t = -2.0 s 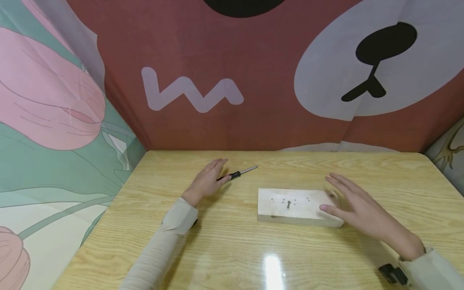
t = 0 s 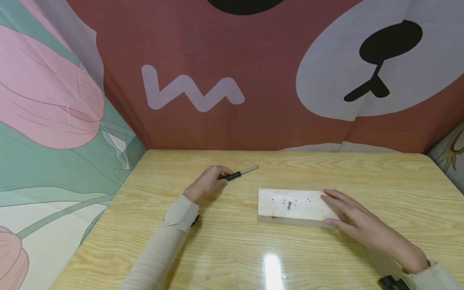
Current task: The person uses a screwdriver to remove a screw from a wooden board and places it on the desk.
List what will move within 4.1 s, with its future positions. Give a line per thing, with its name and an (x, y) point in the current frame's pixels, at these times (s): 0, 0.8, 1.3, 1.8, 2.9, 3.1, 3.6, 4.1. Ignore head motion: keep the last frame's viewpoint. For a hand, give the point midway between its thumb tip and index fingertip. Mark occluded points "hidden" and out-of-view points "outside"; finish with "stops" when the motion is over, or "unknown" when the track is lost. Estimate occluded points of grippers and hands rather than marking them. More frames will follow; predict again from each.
black-handled screwdriver: (233, 176) (234, 176) (234, 176) (233, 172) (239, 172) (239, 173) (241, 172) (241, 168)
left hand: (233, 178) (231, 179) (232, 178) (232, 173) (238, 174) (239, 174) (240, 173) (240, 169)

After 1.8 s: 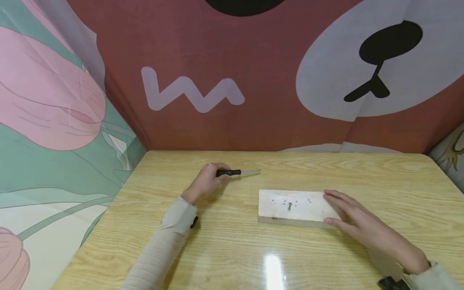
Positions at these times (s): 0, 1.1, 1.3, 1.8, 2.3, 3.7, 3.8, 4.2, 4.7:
black-handled screwdriver: (233, 172) (239, 173) (240, 174) (241, 172) (241, 169) (242, 164) (243, 164) (246, 163) (254, 166)
left hand: (232, 174) (238, 175) (239, 175) (240, 174) (240, 170) (242, 160) (243, 159) (246, 158) (254, 158)

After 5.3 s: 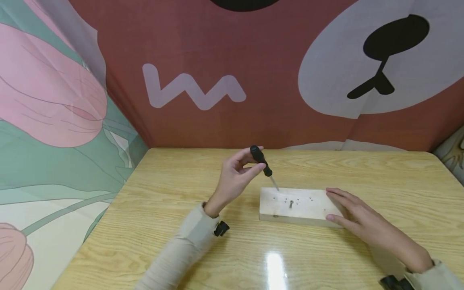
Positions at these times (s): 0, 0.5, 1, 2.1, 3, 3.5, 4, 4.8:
black-handled screwdriver: (265, 167) (275, 171) (281, 175) (291, 178) (293, 178) stops
left hand: (266, 159) (276, 163) (284, 167) (296, 170) (299, 170) stops

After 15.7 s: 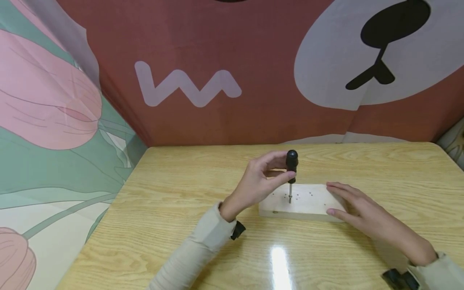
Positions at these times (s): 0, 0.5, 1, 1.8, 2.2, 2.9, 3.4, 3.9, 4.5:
black-handled screwdriver: (291, 174) (291, 173) (286, 169) (275, 166) (270, 166) (264, 164) (261, 165) stops
left hand: (297, 167) (297, 166) (290, 163) (278, 161) (273, 160) (265, 161) (260, 163) (260, 165) (253, 168)
right hand: (329, 199) (328, 199) (329, 199) (327, 198) (319, 194) (296, 195) (288, 196) stops

